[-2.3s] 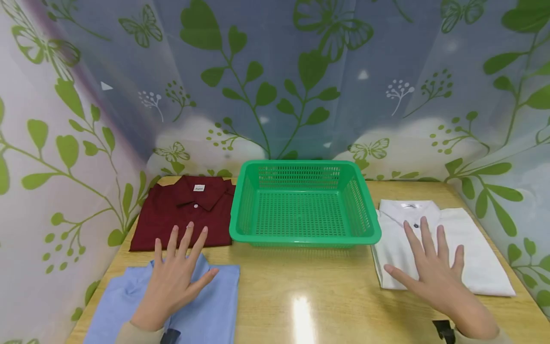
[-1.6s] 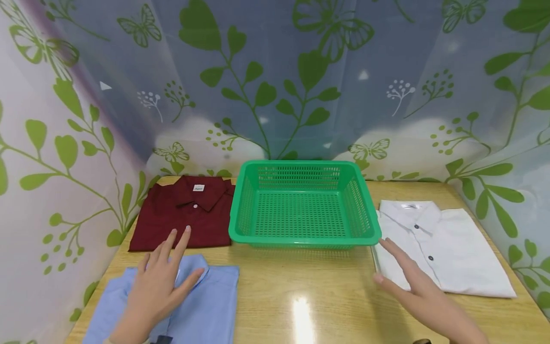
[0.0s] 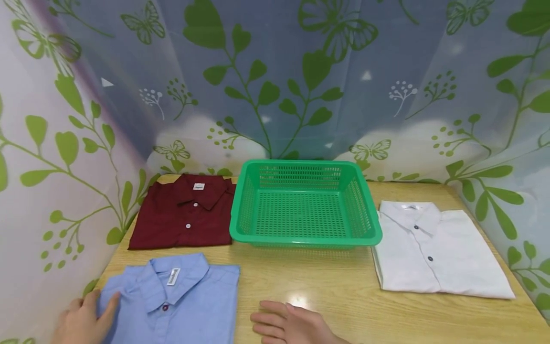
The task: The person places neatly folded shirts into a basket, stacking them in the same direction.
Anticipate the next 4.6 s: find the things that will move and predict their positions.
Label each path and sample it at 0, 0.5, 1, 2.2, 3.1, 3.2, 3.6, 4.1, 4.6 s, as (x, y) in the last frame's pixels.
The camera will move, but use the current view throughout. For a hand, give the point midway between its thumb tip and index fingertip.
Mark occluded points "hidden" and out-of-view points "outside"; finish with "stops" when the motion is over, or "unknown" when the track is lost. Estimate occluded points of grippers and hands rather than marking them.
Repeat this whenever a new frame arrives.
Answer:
light blue folded shirt: (164, 312) (164, 312) (164, 313) (178, 324) (211, 325) (213, 324) (233, 321) (266, 318) (287, 304)
left hand: (118, 287) (113, 296) (120, 296) (139, 304) (168, 298) (169, 297) (186, 293) (214, 287) (225, 270)
right hand: (273, 296) (262, 296) (255, 294) (249, 305) (264, 303) (267, 301) (287, 287) (321, 277) (347, 264)

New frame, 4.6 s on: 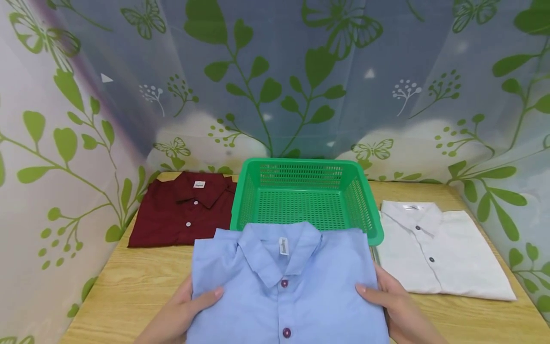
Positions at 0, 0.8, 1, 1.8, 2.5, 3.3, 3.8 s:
light blue folded shirt: (287, 304) (307, 255) (310, 238) (307, 200) (303, 201) (301, 205) (303, 208)
left hand: (225, 269) (250, 221) (254, 207) (259, 175) stops
right hand: (349, 264) (361, 221) (362, 207) (348, 177) (344, 181) (339, 186) (342, 183)

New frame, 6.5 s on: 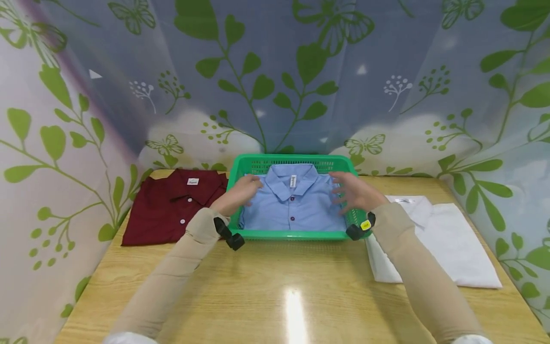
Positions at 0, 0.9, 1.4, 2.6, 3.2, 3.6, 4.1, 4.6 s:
maroon folded shirt: (180, 208) (180, 208) (180, 208) (180, 208) (180, 208) (180, 208) (180, 211) (177, 224)
left hand: (263, 179) (238, 193) (192, 212) (142, 227) (141, 228) (138, 228) (138, 232) (132, 245)
right hand: (328, 176) (327, 182) (296, 230) (233, 241) (228, 243) (230, 239) (229, 240) (227, 258)

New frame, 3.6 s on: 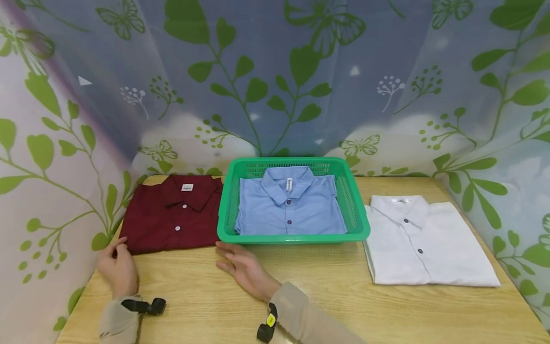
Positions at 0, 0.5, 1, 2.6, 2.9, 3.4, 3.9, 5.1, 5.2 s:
maroon folded shirt: (175, 214) (175, 217) (171, 230) (159, 304) (159, 302) (159, 295) (160, 295) (168, 313) (176, 312)
left hand: (132, 235) (133, 239) (126, 253) (108, 293) (116, 280) (111, 272) (122, 276) unknown
right hand: (226, 244) (225, 245) (223, 263) (228, 293) (229, 273) (225, 260) (225, 266) (228, 276) (227, 276)

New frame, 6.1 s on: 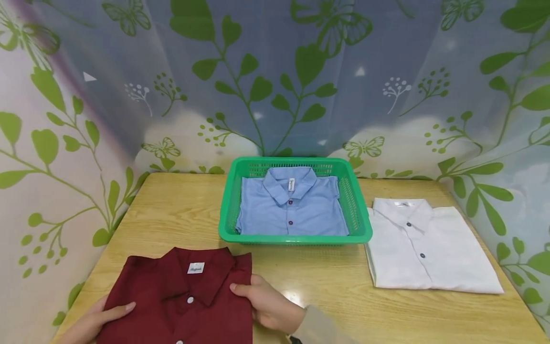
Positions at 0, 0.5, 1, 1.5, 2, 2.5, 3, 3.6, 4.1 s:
maroon folded shirt: (180, 313) (179, 325) (211, 304) (255, 266) (280, 224) (289, 205) stops
right hand: (228, 276) (231, 279) (266, 255) (304, 223) (319, 192) (322, 182) (321, 184) (319, 185) (329, 177)

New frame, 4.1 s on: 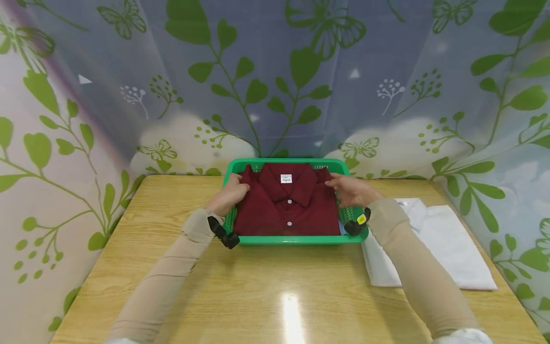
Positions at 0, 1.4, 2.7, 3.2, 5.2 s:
left hand: (250, 182) (259, 181) (278, 183) (308, 211) (372, 261)
right hand: (326, 178) (321, 175) (329, 171) (359, 183) (455, 237)

